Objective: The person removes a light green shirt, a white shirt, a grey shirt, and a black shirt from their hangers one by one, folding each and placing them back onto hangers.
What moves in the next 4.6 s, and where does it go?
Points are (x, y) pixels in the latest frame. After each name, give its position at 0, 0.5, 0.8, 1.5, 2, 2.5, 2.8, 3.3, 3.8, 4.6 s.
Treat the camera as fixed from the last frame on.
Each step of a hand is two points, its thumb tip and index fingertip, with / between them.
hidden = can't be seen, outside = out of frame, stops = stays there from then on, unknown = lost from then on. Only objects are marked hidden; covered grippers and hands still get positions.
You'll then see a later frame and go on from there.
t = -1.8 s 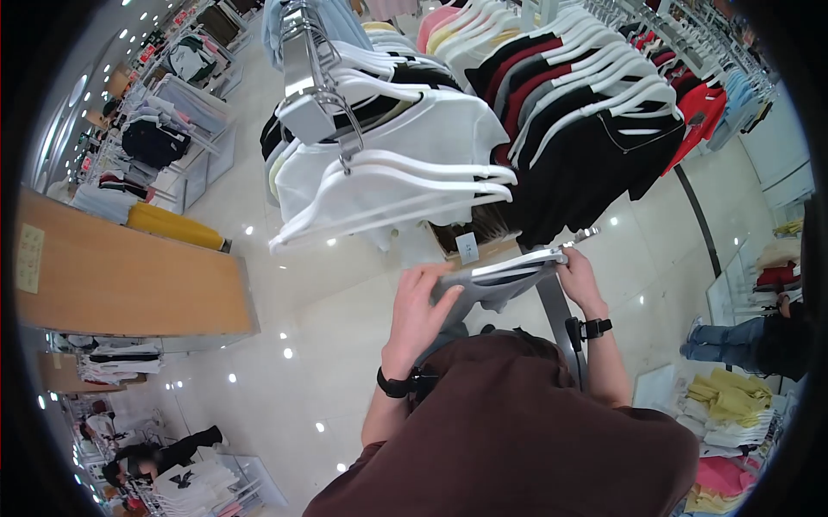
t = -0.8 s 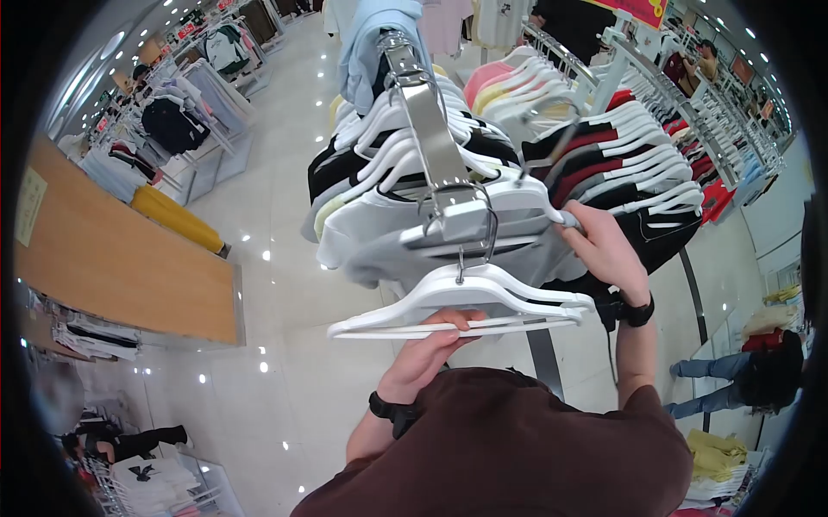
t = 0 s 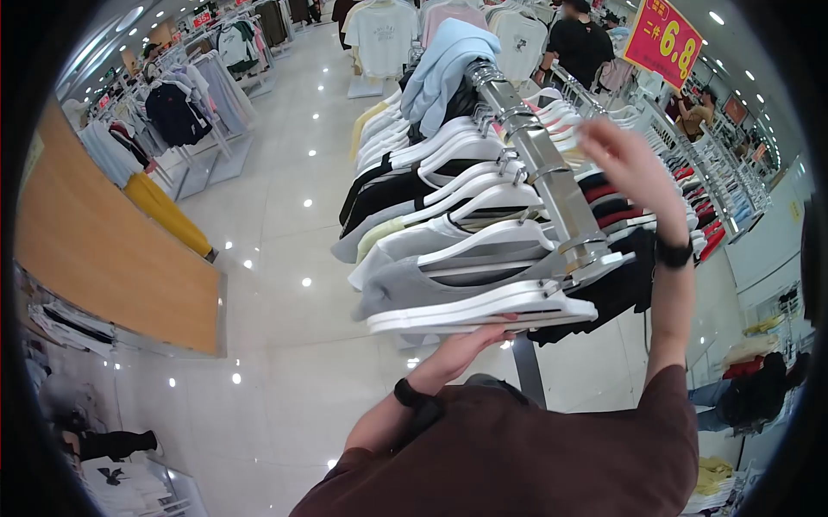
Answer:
light blue shirt: (446, 62) (434, 70) (428, 68) (650, 83) (597, 347) (565, 388) (556, 406) (516, 420) (470, 402) (440, 433)
white hanger: (485, 300) (483, 306) (479, 304) (494, 292) (497, 274) stops
white hanger: (485, 314) (483, 323) (480, 322) (502, 309) (499, 290) stops
left hand: (498, 327)/(513, 316) (503, 341)/(513, 334) (500, 344)/(510, 338) (514, 333)/(520, 320) (595, 391)/(583, 356) (581, 381)/(581, 372) (575, 402)/(577, 387) (501, 418)/(502, 411) (398, 401)/(403, 392) (441, 422)/(450, 419)
right hand: (586, 145)/(581, 129) (444, 60)/(437, 26) (454, 40)/(456, 28) unknown

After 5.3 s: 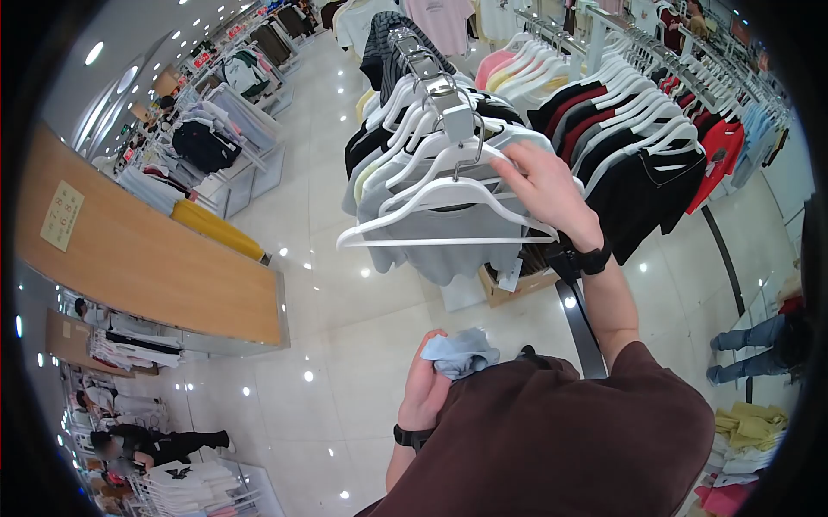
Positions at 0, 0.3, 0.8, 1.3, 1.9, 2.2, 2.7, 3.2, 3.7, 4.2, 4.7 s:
light blue shirt: (459, 352) (456, 353) (454, 349) (469, 333) (468, 336) (467, 344) (460, 370) (431, 355) (450, 329) (466, 326) (474, 332)
white hanger: (472, 162) (485, 157) (563, 165) (645, 202) (559, 231) (517, 243) (485, 254) (465, 319) (483, 313) (499, 315) (500, 314)
left hand: (436, 338)/(443, 335) (430, 335)/(438, 332) (423, 331)/(433, 323) (444, 310)/(454, 298) (440, 322)/(441, 330) (448, 329)/(458, 332) (430, 393)/(450, 331) (381, 356)/(384, 320) (389, 325)/(391, 319) (440, 331)/(435, 329) (447, 339)/(439, 332)
right hand: (499, 167)/(506, 167) (510, 146)/(521, 148) (618, 185)/(621, 190) (688, 234)/(660, 237) (637, 241)/(596, 261) (621, 243)/(570, 269) (603, 238)/(551, 273) (552, 289)/(536, 305) (509, 314)/(521, 309) (502, 325)/(512, 317) (506, 324)/(508, 310)

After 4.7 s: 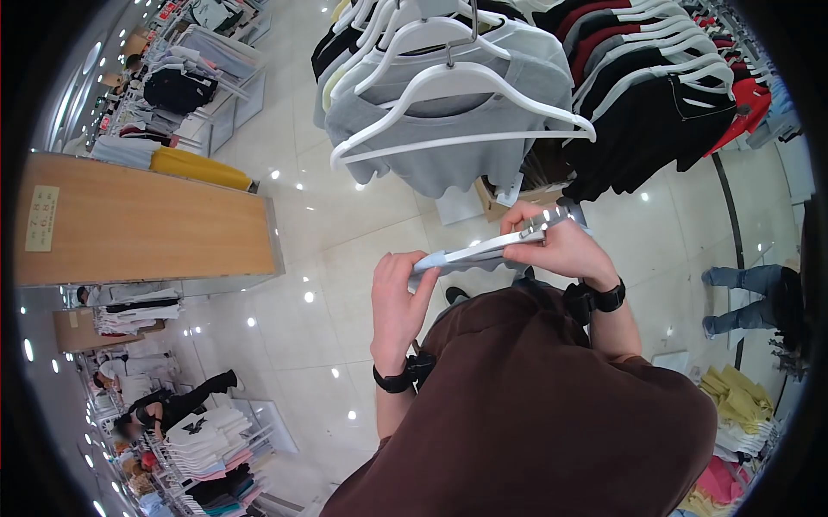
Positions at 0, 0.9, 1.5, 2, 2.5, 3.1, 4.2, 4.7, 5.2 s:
light blue shirt: (468, 261) (472, 244) (526, 230) (540, 197) (465, 164) (437, 162) stops
white hanger: (498, 242) (477, 219) (567, 209) (583, 177) (493, 64) (436, 71) stops
white hanger: (459, 101) (459, 101) (447, 106) (451, 160) (444, 169) (466, 145) (451, 106) stops
left hand: (435, 271)/(426, 262) (396, 269)/(384, 270) (405, 159)/(417, 136) (383, 202)/(407, 225) (384, 234)/(410, 250) (408, 211)/(437, 189) (377, 253)/(383, 247) unknown
right hand: (506, 260)/(509, 241) (532, 217)/(548, 204) (604, 213)/(607, 216) (628, 196)/(630, 203) (559, 69)/(577, 84) (533, 23)/(530, 3) outside unknown

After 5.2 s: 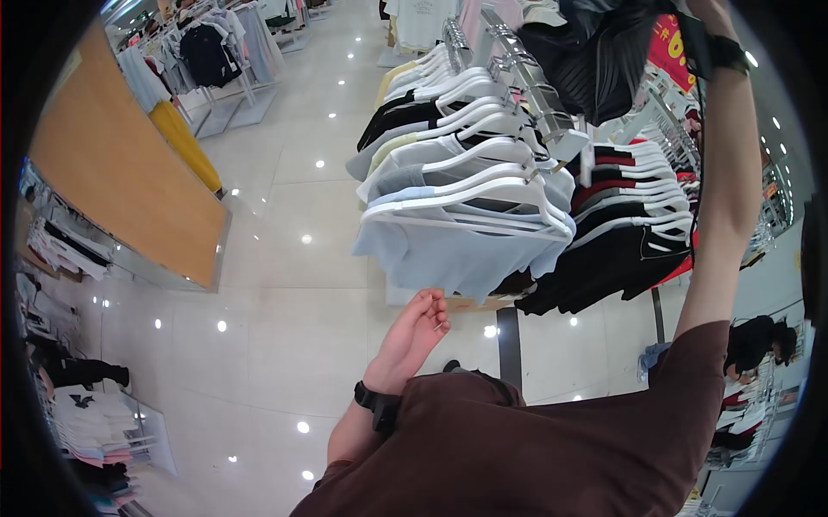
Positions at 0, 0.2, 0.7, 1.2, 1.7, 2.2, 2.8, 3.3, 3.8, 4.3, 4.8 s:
white hanger: (485, 204) (485, 204) (485, 204) (485, 204) (485, 204) (485, 204) (485, 204) (485, 204) (484, 205) (453, 211) (506, 206)
dark grey striped shirt: (598, 54) (645, 62) (648, 318) (478, 326) (424, 357) (469, 321) (466, 309) (423, 322) (412, 329) (423, 326) (423, 323)
left hand: (428, 298)/(437, 295) (432, 301)/(441, 299) (490, 340)/(503, 296) (423, 324)/(447, 291) (485, 383)/(493, 378) (450, 347)/(458, 314) (406, 322)/(413, 315) (385, 302)/(399, 293) (404, 316)/(412, 305) stops

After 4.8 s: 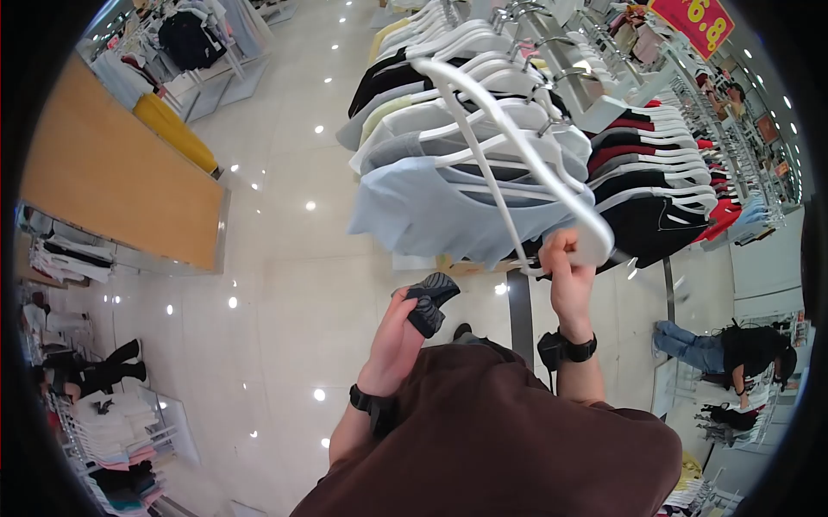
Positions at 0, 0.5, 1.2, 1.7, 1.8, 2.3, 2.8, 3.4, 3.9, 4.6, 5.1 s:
white hanger: (517, 174) (495, 234) (458, 294) (454, 296) (453, 298) (465, 305) (461, 308) (479, 290) (540, 309) (605, 296) (564, 255)
dark grey striped shirt: (430, 301) (427, 314) (413, 316) (419, 306) (418, 302) (434, 306) (428, 312) (450, 316) (490, 321) (550, 325) (504, 288)
left hand: (414, 300)/(422, 289) (433, 312)/(439, 291) (384, 299)/(393, 281) (370, 288)/(371, 283) (367, 291)/(369, 287) (416, 306)/(412, 304) (430, 312)/(421, 302) (413, 320)/(405, 315) (488, 322)/(479, 323) (563, 311)/(552, 311) (508, 279)/(499, 266)
right hand: (556, 243)/(554, 243) (588, 252)/(548, 276) (519, 283)/(513, 298) (500, 287)/(509, 300) (498, 288)/(506, 300) (482, 300)/(494, 303) (483, 302)/(490, 299) (525, 294)/(534, 282) (569, 300)/(577, 299) (626, 296)/(631, 298) (594, 263)/(604, 262)

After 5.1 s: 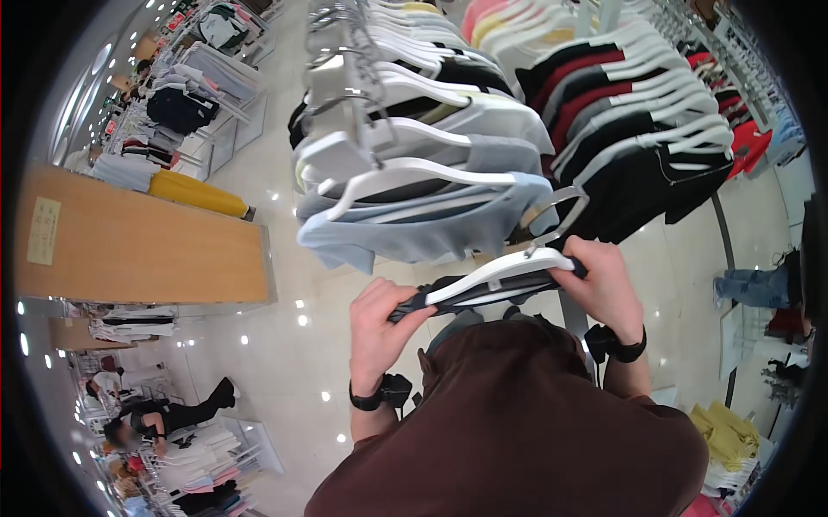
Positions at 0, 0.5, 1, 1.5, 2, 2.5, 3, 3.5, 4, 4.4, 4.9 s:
white hanger: (498, 271) (384, 231) (381, 210) (381, 173) (381, 186) (428, 178) (401, 174) stops
dark grey striped shirt: (485, 293) (428, 265) (434, 248) (417, 224) (408, 230) (388, 245) (449, 223) stops
left hand: (434, 310)/(419, 299) (333, 274)/(314, 267) (343, 245)/(323, 236) (342, 211)/(332, 199) (340, 229)/(326, 227) (325, 224)/(318, 222) (336, 248)/(311, 229) (496, 421)/(486, 411) (580, 403)/(568, 419) (604, 348)/(600, 371) (614, 321)/(614, 338)
right hand: (553, 268)/(567, 263) (451, 233)/(477, 229) (453, 201)/(465, 194) (445, 166)/(480, 157) (440, 169)/(481, 160) (434, 185)/(479, 181) (577, 261)/(590, 238) (593, 432)/(590, 437) (604, 402)/(603, 403) (675, 308)/(677, 304) (734, 180)/(742, 164)

